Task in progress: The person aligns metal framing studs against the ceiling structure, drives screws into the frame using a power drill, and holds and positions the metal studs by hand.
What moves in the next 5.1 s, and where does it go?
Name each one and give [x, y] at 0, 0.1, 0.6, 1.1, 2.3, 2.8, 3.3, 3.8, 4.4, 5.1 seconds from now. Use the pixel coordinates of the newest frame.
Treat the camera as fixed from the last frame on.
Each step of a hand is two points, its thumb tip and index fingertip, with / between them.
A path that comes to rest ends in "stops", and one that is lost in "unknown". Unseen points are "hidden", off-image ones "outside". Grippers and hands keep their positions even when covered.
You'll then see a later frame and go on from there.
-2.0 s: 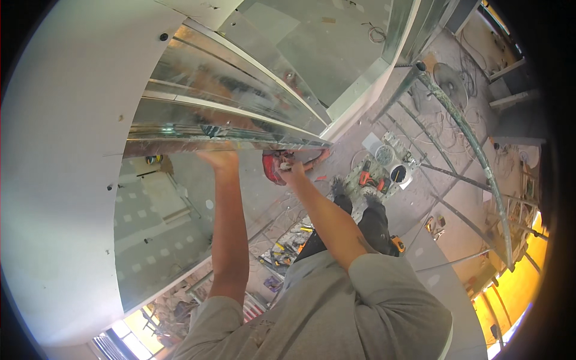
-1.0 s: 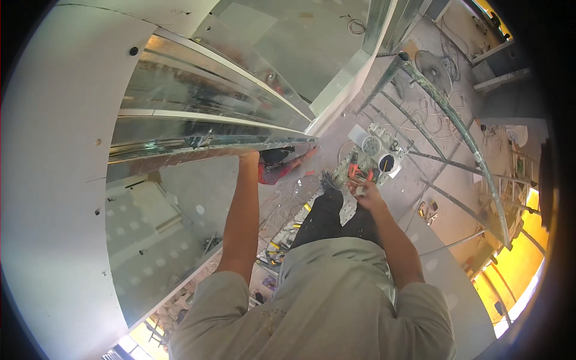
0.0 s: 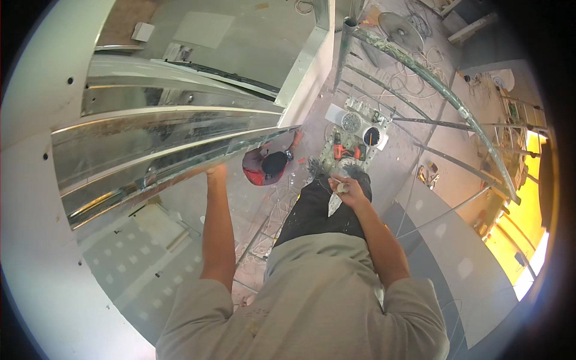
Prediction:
long metal framing stud: [198, 164] [202, 165] [214, 159] [231, 151] [230, 150] [213, 157] [199, 162] [192, 151] [191, 147] [187, 151]
left hand: [200, 149]/[205, 137] [200, 150]/[205, 139] [192, 170]/[188, 152] [203, 175]/[179, 166] [199, 174]/[180, 156] [181, 181]/[182, 156] [172, 170]/[171, 150] [149, 189]/[153, 168] [123, 164]/[125, 143] [88, 162]/[94, 132]
right hand: [342, 179]/[333, 175] [340, 179]/[333, 176] [290, 155]/[289, 148] [267, 147]/[266, 140] [336, 186]/[336, 184] [356, 182]/[353, 178] [374, 205]/[372, 202] [392, 213]/[390, 214] [400, 194]/[399, 195] [397, 187]/[397, 181]

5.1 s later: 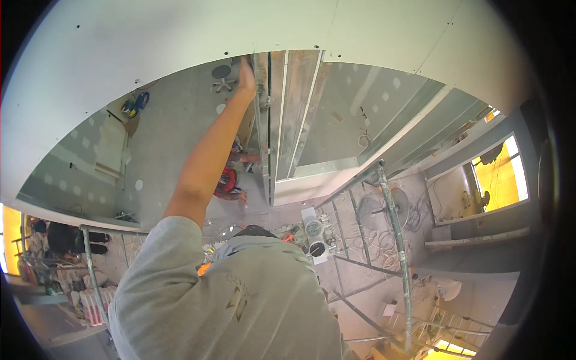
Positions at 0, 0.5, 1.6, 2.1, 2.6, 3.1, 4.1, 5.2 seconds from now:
long metal framing stud: [262, 121] [273, 125] [256, 117] [259, 122] [260, 125] [252, 117] [264, 134] [251, 124]
left hand: [241, 51]/[252, 49] [250, 71]/[258, 72] [280, 70]/[255, 49] [276, 65]/[240, 51] [287, 64]/[254, 42] [273, 58]/[251, 42] [289, 60]/[251, 40] [272, 58]/[247, 38]
right hand: [311, 289]/[313, 286] [315, 291]/[315, 290] [310, 290]/[305, 290] [326, 276]/[324, 276] [324, 270]/[323, 269] [319, 277]/[317, 276] [308, 273]/[307, 272] [287, 260]/[284, 261]

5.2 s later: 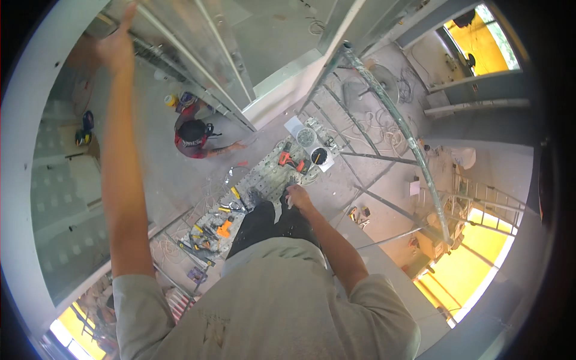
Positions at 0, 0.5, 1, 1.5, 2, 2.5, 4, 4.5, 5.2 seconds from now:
long metal framing stud: [180, 74] [151, 118] stops
small whitish tape roll: hidden [311, 152] [325, 134] [330, 130] [327, 130] [315, 135] hidden hidden hidden
small black screw: hidden hidden hidden hidden hidden hidden [321, 163] [277, 170] [273, 158]
left hand: [129, 7]/[94, 14] [194, 150]/[183, 142] [250, 197]/[238, 192] [262, 196]/[255, 190] [267, 192]/[262, 189] [271, 189]/[266, 186] [285, 168]/[283, 165] [273, 171]/[274, 172] [251, 170]/[251, 170]
right hand: [291, 187]/[289, 188] [311, 141]/[307, 141] [329, 121]/[322, 122] [334, 118]/[328, 118] [331, 117]/[325, 118] [318, 125]/[317, 126] [323, 160]/[325, 159] [278, 170]/[280, 164] [285, 166]/[289, 152]

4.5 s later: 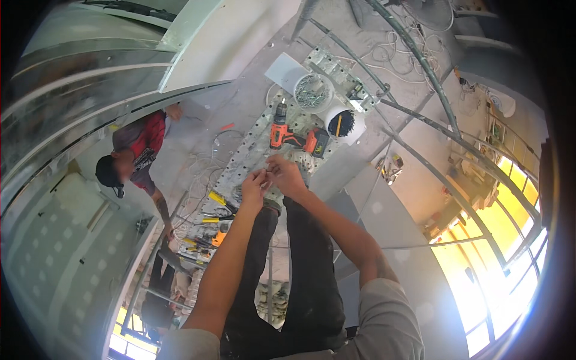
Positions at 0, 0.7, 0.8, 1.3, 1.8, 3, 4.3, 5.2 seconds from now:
orange cordless drill: [290, 137] [281, 141] [283, 148] outside hidden hidden hidden hidden
small black screw: [268, 170] [240, 211] [232, 223] [156, 340] hidden hidden hidden hidden
left hand: [263, 171]/[264, 170] [224, 178]/[224, 177] [223, 178]/[224, 177] [148, 283]/[152, 280] unknown
right hand: [270, 173]/[271, 160] [282, 148]/[284, 123] [281, 156]/[283, 129] outside/[309, 354] unknown

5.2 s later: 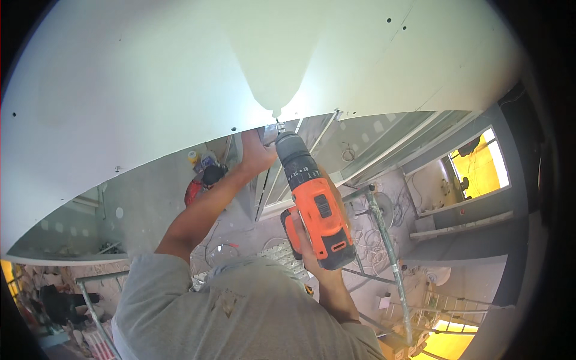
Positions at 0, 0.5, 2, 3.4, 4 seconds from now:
orange cordless drill: [316, 205] [320, 205] [320, 208] [328, 211] [341, 290]
long metal framing stud: [263, 175] [261, 181] [260, 183] [253, 183] [260, 178]
left hand: [288, 135]/[271, 114] [285, 140]/[271, 117] [287, 139]/[273, 122] [286, 139]/[257, 105] [242, 113]/[230, 100]
right hand: [296, 215]/[303, 202] [297, 216]/[307, 203] [300, 221]/[301, 208] [318, 223]/[332, 199] [334, 296]/[343, 281]

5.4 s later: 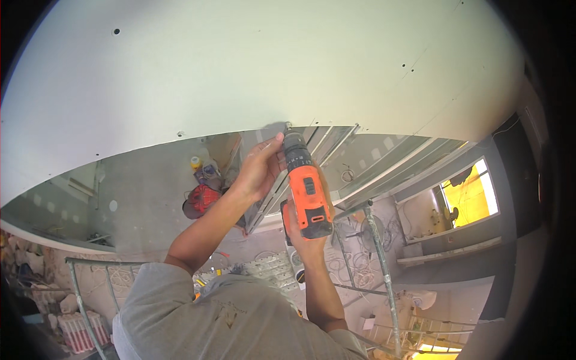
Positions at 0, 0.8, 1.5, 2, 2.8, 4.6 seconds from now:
orange cordless drill: [307, 189] [314, 185] [369, 181] [371, 177] [369, 174] [332, 298]
long metal framing stud: [252, 211] [252, 211] [252, 211] [252, 211] [252, 211] [287, 173]
left hand: [279, 133]/[296, 139] [280, 136]/[291, 132] [337, 153]/[338, 148] [352, 145]/[356, 145] [340, 141]/[358, 148] [265, 116]/[273, 112]
right hand: [295, 196]/[309, 174] [300, 198]/[312, 185] [357, 192]/[362, 183] [360, 185]/[363, 178] [362, 183]/[369, 165] [323, 300]/[336, 294]

